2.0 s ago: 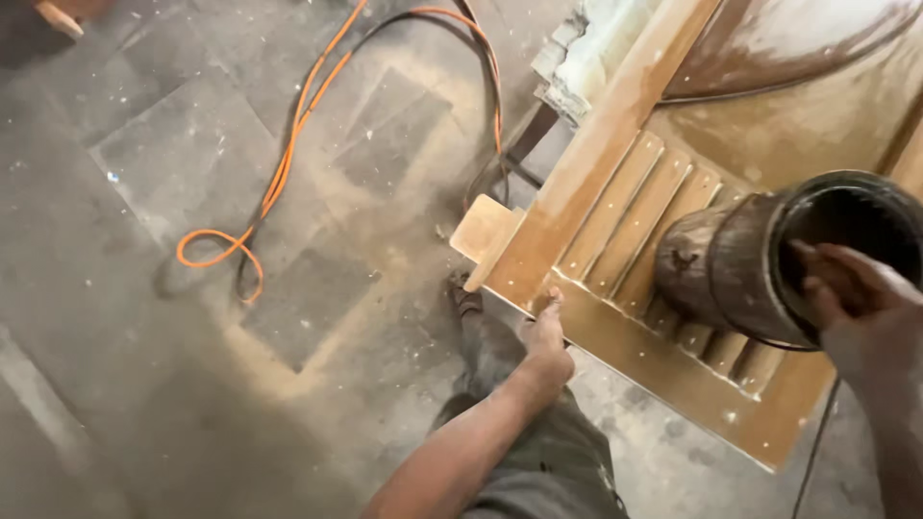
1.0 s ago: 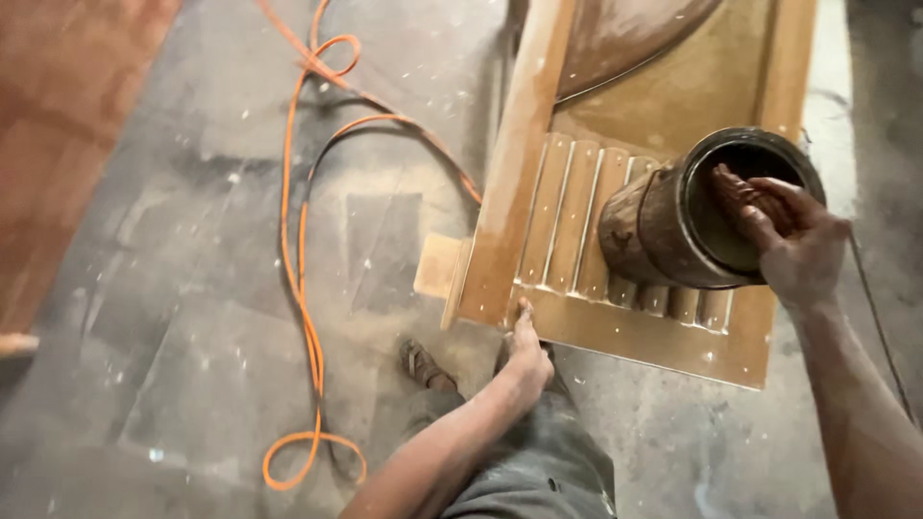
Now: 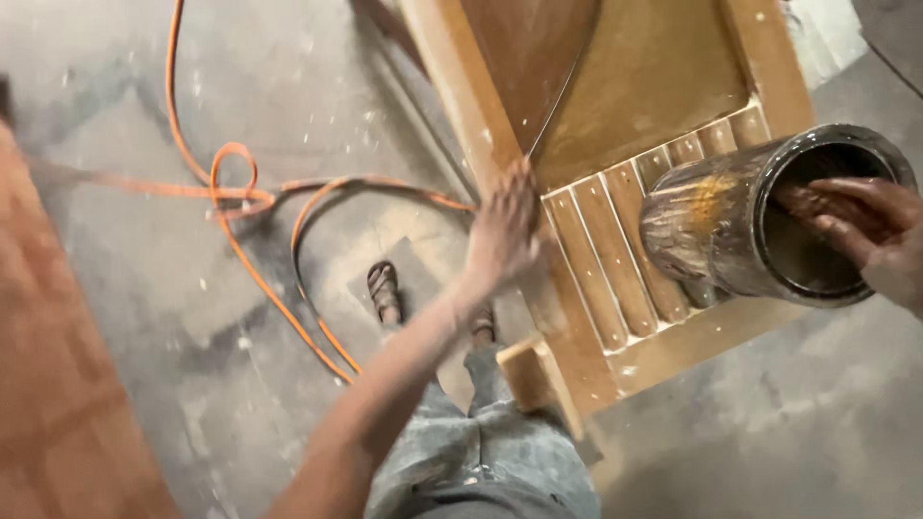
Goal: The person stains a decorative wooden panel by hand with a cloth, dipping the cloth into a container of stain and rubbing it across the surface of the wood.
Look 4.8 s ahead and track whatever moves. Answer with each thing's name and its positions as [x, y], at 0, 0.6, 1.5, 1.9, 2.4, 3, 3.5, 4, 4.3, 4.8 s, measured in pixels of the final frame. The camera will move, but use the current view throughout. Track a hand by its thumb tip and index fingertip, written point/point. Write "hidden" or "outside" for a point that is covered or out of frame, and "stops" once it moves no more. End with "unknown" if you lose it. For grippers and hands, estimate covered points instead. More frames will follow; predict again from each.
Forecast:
stain-soaked striped cloth: [825, 211] [817, 291] outside outside outside outside [135, 55] [323, 269] [455, 352] [522, 374]
left hand: [548, 231]/[528, 176] [483, 237]/[514, 202] outside outside outside outside outside [361, 145]/[391, 169] [476, 228]/[479, 270] [511, 302]/[524, 313]
right hand: [817, 219]/[817, 188] [787, 295]/[802, 286] outside outside outside outside [91, 63]/[157, 70] [301, 265]/[335, 289] [439, 350]/[472, 369] [508, 363]/[543, 361]

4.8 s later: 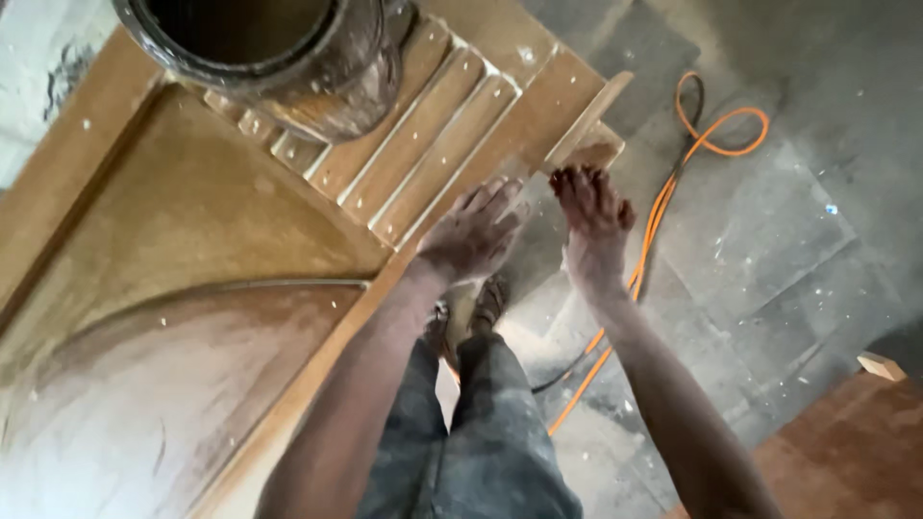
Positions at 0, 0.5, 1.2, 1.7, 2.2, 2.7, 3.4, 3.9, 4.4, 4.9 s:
stain-soaked striped cloth: [584, 189] [581, 187] [583, 163] [572, 178] [641, 142] [570, 180] [622, 169] [570, 216] [547, 209] [535, 202]
left hand: [510, 234]/[515, 212] [508, 239]/[518, 209] [505, 243]/[515, 217] [503, 241]/[518, 211] [519, 130]/[506, 94] [512, 115]/[531, 75] [523, 112]/[521, 78] [524, 113]/[522, 77] [522, 100]/[526, 59] [500, 157]/[503, 120]
right hand: [577, 207]/[563, 172] [573, 215]/[553, 181] [576, 165]/[585, 133] [559, 183]/[582, 161] [621, 161]/[666, 137] [556, 188]/[583, 168] [621, 182]/[657, 149] [548, 223]/[578, 205] [532, 215]/[553, 206] [528, 192]/[543, 191]

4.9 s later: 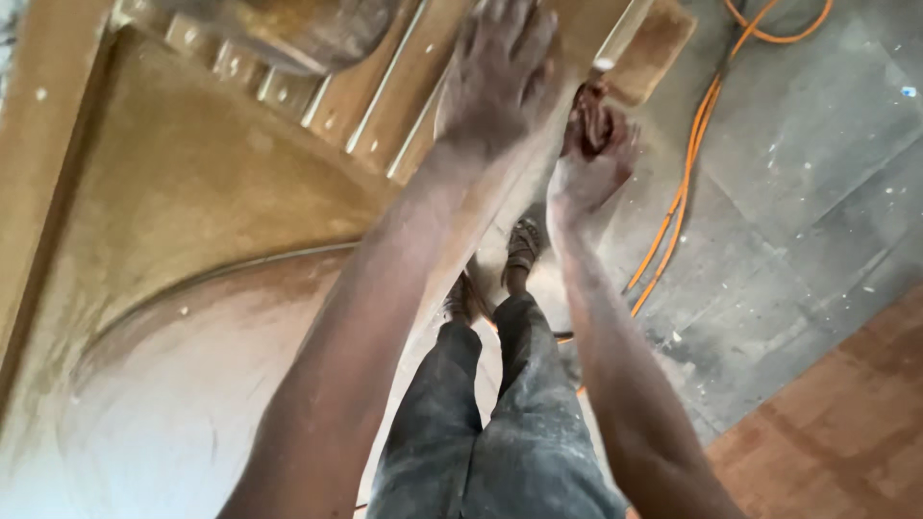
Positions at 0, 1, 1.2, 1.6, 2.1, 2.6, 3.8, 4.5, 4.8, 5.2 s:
stain-soaked striped cloth: [591, 121] [660, 110] [612, 103] [546, 185] [436, 352] [486, 250] [447, 308] [426, 356] [445, 323] [452, 361]
left hand: [550, 64]/[548, 14] [486, 226]/[480, 175] [488, 226]/[480, 175] [472, 217]/[472, 183] [450, 215]/[464, 179] [379, 344]/[372, 311] [345, 339]/[334, 317] [312, 392]/[298, 367] [316, 388]/[300, 365] [316, 378]/[296, 343]
right hand: [583, 110]/[602, 106] [652, 111]/[679, 107] [630, 113]/[655, 92] [528, 192]/[545, 158] [424, 359]/[448, 324] [504, 249]/[482, 233] [466, 292]/[444, 292] [432, 341]/[426, 345] [450, 320]/[452, 300] [470, 348]/[460, 317]

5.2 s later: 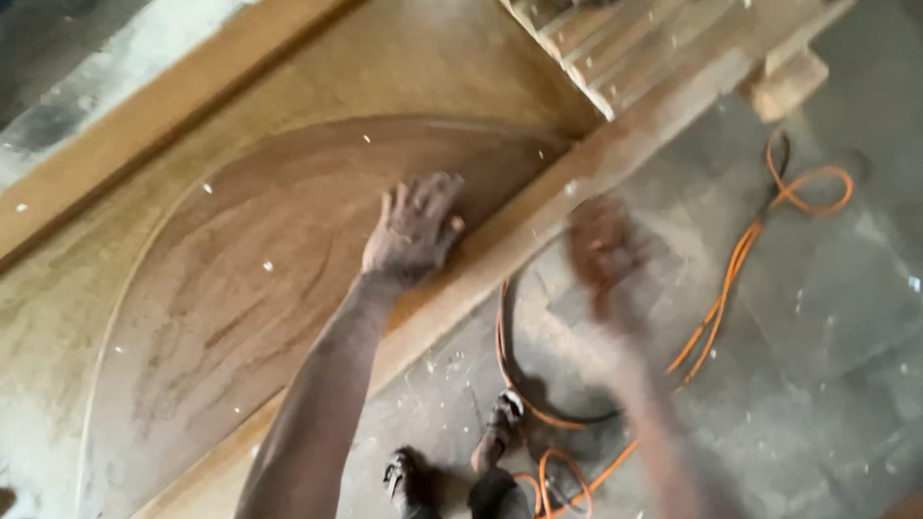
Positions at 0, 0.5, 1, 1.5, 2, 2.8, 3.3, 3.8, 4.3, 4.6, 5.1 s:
stain-soaked striped cloth: [603, 242] [634, 50] outside outside [705, 61] [392, 395] [477, 333] [367, 434] outside [283, 518] outside
left hand: [461, 231]/[461, 188] [463, 239]/[460, 197] [465, 236]/[461, 195] [464, 237]/[458, 196] [466, 240]/[461, 199] [319, 412]/[333, 365] [259, 459]/[270, 413] [207, 510]/[211, 461] outside outside outside
right hand: [638, 218]/[630, 195] outside outside [501, 254]/[492, 238] [743, 82]/[717, 64] [415, 389]/[410, 363] [476, 339]/[470, 329] [378, 410]/[369, 425] [268, 506]/[264, 495] [292, 490]/[289, 513] outside/[255, 512]

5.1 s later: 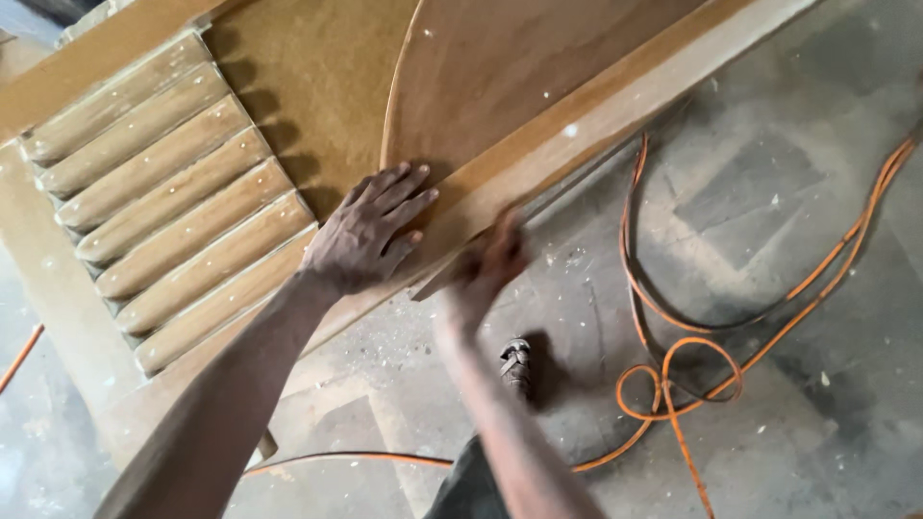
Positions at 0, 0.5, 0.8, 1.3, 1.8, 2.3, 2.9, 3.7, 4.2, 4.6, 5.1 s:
stain-soaked striped cloth: [495, 254] [707, 89] [436, 293] [537, 210] [482, 258] [316, 377] [309, 382] [264, 418] [371, 336] [345, 361] [319, 379]
left hand: [416, 239]/[430, 192] [419, 233]/[429, 188] [403, 216]/[409, 179] [404, 219]/[410, 173] [325, 313]/[337, 277] [224, 338]/[228, 285] [237, 331]/[232, 281] [237, 331]/[229, 288] [238, 327]/[229, 286] [220, 333]/[227, 283] [199, 299]/[192, 260]
right hand: [530, 218]/[529, 213] [702, 87]/[727, 63] [476, 268]/[495, 246] [485, 250]/[508, 229] [464, 275]/[489, 258] [309, 395]/[293, 378] [290, 383]/[295, 378] [263, 431]/[246, 416] [353, 328]/[364, 323] [343, 337]/[333, 345] [318, 365]/[316, 361]

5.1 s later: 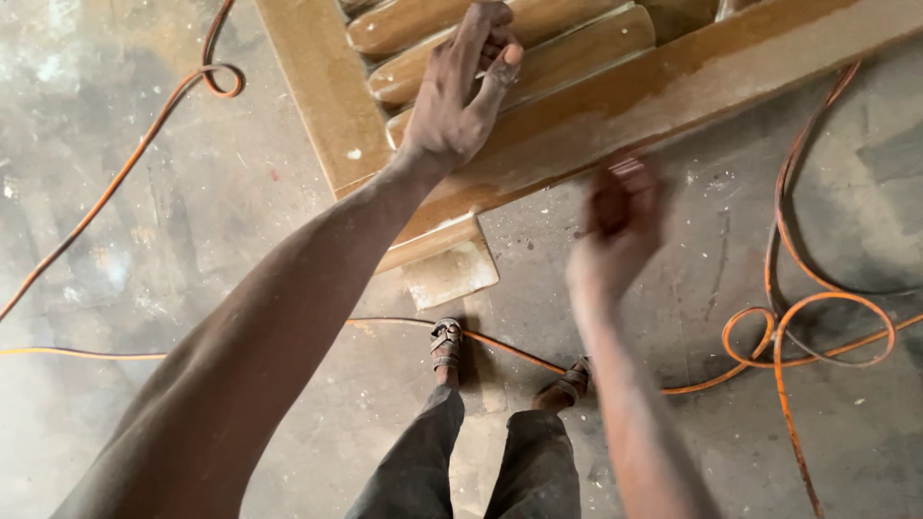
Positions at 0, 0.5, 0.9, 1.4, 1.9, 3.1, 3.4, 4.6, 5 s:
stain-soaked striped cloth: [613, 199] [496, 194] [382, 215] [557, 160] [577, 157] outside outside outside outside
left hand: [511, 59]/[496, 10] [471, 9]/outside outside/[493, 9] outside/[496, 7] outside outside outside outside outside
right hand: [613, 182]/[622, 174] [512, 224]/[463, 201] [367, 246]/[356, 245] [573, 187]/[531, 166] [567, 183]/[543, 136] outside outside outside outside

